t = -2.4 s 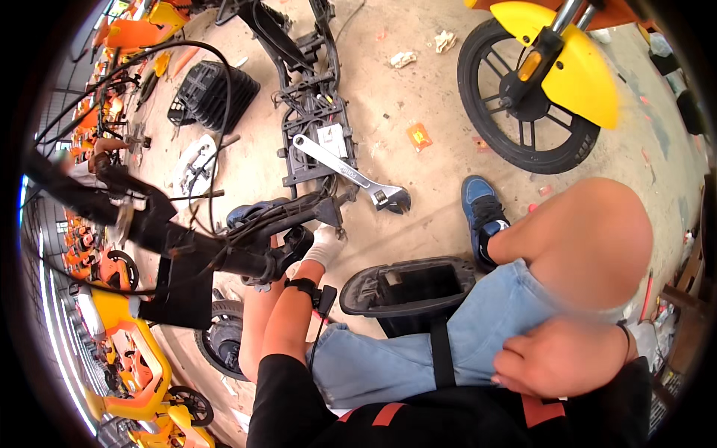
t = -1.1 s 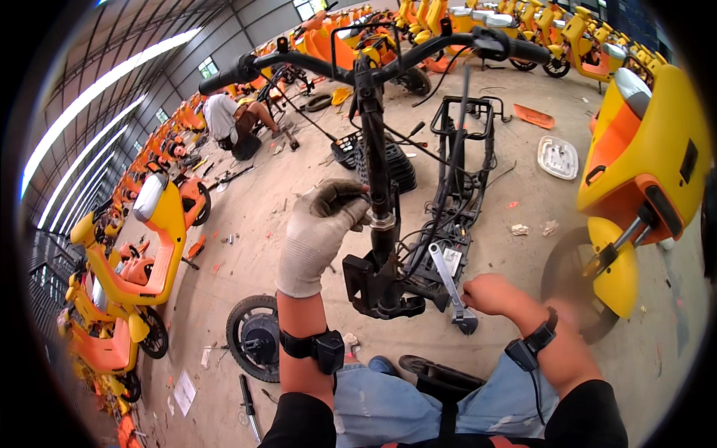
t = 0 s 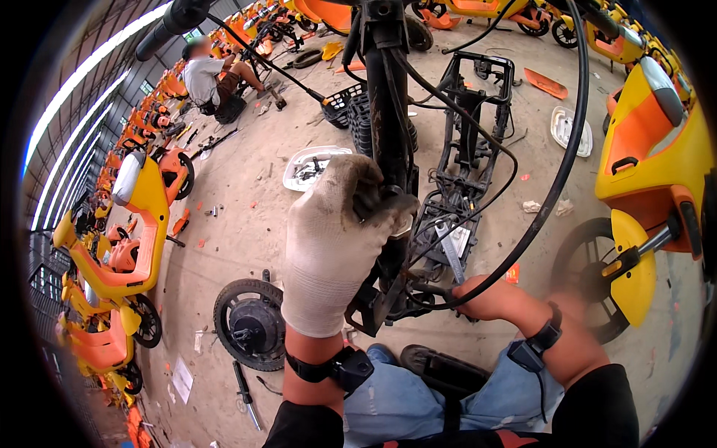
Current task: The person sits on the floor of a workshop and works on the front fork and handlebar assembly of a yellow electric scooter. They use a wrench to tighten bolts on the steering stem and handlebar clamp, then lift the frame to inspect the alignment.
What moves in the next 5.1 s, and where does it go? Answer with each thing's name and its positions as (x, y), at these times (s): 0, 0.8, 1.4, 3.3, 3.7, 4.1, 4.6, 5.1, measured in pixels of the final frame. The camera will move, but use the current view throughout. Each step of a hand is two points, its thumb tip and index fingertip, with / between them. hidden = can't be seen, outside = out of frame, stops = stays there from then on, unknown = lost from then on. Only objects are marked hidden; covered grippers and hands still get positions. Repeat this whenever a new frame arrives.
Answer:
left hand: (405, 207)/(373, 181) (384, 209)/(377, 193) (380, 203)/(362, 194) (402, 195)/(369, 212) (410, 192)/(375, 212) (407, 192)/(375, 202) (403, 194)/(369, 207) (404, 191)/(375, 206)
right hand: (457, 307)/(464, 305) (459, 313)/(467, 311) (458, 319)/(466, 314) (460, 328)/(468, 324) stops

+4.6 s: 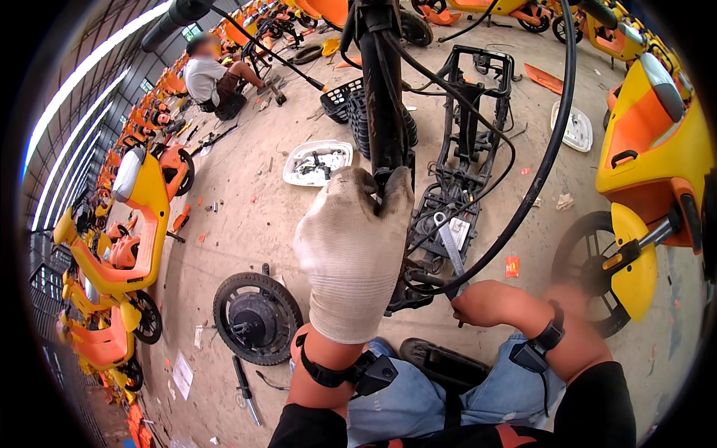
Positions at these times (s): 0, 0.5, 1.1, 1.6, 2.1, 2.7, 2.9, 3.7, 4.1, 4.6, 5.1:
black handlebar with stem and cables: (380, 54) (380, 54) (380, 54) (380, 54) (380, 54) (381, 53) (382, 54) (396, 42) (394, 113) (386, 152) (387, 119)
long dark hex-head bolt: (460, 324) (460, 324) (461, 322) (460, 323) (459, 325) (459, 328) (458, 328) (452, 353) (439, 246) (394, 238) (410, 234)
small dark metal nut: hidden hidden hidden hidden hidden hidden hidden hidden hidden (446, 301) (462, 311)
left hand: (400, 178)/(367, 192) (400, 175)/(372, 191) (395, 186)/(364, 180) (398, 183)/(364, 180) (398, 174)/(369, 187) (406, 164)/(379, 168) (399, 166)/(396, 163) (414, 189)/(400, 135) (417, 183)/(399, 146) (418, 171)/(408, 176) (429, 163)/(411, 195)

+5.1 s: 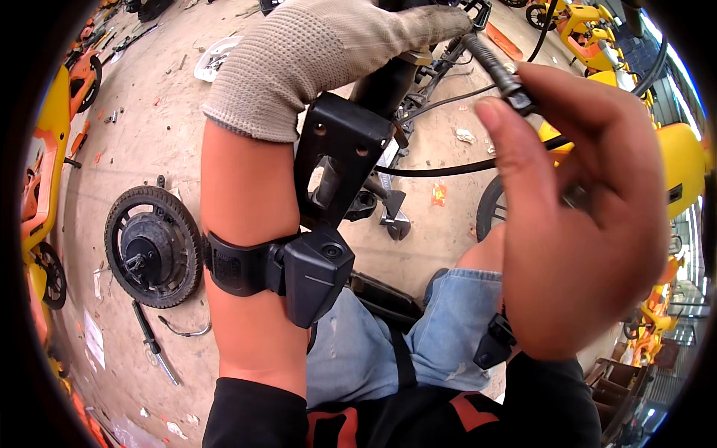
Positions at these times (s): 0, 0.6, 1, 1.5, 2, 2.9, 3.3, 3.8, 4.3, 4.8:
long dark hex-head bolt: (499, 74) (454, 1) outside (456, 1) (422, 2) hidden hidden (323, 4) (371, 16) (385, 29)
left hand: (501, 18)/(433, 57) (460, 37)/(401, 29) (449, 32)/(393, 30) (459, 39)/(400, 36) (438, 48)/(393, 36) (390, 19)/(356, 22) (420, 8)/(345, 33) outside/(293, 3) (444, 14)/(333, 17) (441, 21)/(364, 30)
right hand: (502, 114)/(536, 83) (463, 27)/(486, 5) (453, 8)/outside (451, 19)/(490, 20) (424, 21)/(482, 17) (454, 22)/(471, 56) outside outside outside outside/(374, 5)

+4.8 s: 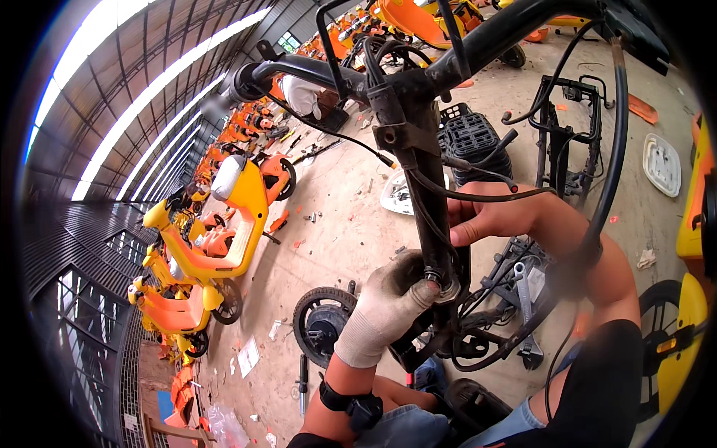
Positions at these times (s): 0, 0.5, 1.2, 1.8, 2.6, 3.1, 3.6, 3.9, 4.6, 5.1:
black handlebar with stem and cables: (418, 157) (421, 148) (431, 141) (429, 142) (406, 146) (398, 151) (399, 148) (391, 152) (403, 146) (425, 140)
right hand: (444, 242)/(438, 241) (425, 231)/(422, 248) (447, 223)/(434, 240) (450, 235)/(428, 226) (425, 227)/(413, 224) (432, 219)/(418, 221) (437, 229)/(421, 225) (423, 225)/(420, 232) (441, 234)/(426, 236) (437, 227)/(430, 243)

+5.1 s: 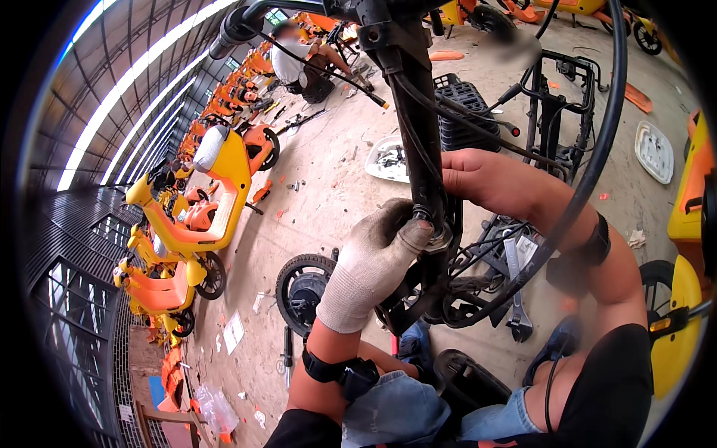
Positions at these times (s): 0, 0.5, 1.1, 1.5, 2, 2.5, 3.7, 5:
black handlebar with stem and cables: (410, 81) (415, 78) (426, 76) (421, 79) (416, 74) (424, 75) (414, 74) (410, 99)
long dark hex-head bolt: (422, 215) (424, 214) (429, 212) (427, 213) (426, 212) (426, 209) hidden (420, 241)
left hand: (431, 218)/(423, 215) (431, 220)/(425, 214) (432, 220)/(425, 218) (431, 219)/(424, 216) (433, 221)/(422, 212) (427, 216)/(411, 202) (423, 210)/(416, 201) (319, 161)/(318, 147)

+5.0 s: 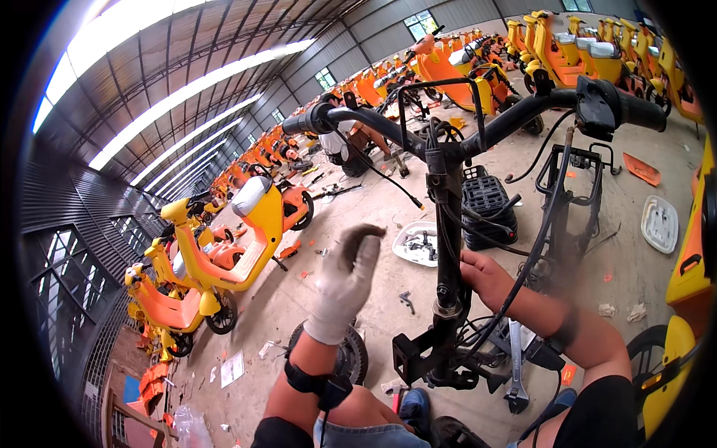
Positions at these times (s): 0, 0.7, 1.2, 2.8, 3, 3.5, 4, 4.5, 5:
black handlebar with stem and cables: (446, 202) (433, 210) (432, 214) (353, 211) (344, 200) (343, 204) (333, 194) (353, 211) (421, 199)
long dark hex-head bolt: (439, 310) (435, 304) (435, 305) (387, 309) (379, 306) (372, 303) (365, 300) (378, 304) (423, 289)
left hand: (379, 240)/(375, 229) (334, 135)/(325, 119) (321, 138)/(313, 122) (304, 123)/(298, 115) (303, 115)/(300, 106) (298, 122)/(292, 112) (304, 118)/(301, 107) (298, 130)/(291, 120) (414, 267)/(419, 262)
right hand: (452, 263)/(440, 269) (447, 278)/(436, 284) (442, 272)/(440, 282) (436, 269)/(426, 281) (436, 269)/(427, 285) (433, 262)/(420, 275) (439, 265)/(446, 289) (434, 274)/(439, 289) (440, 266)/(439, 286)

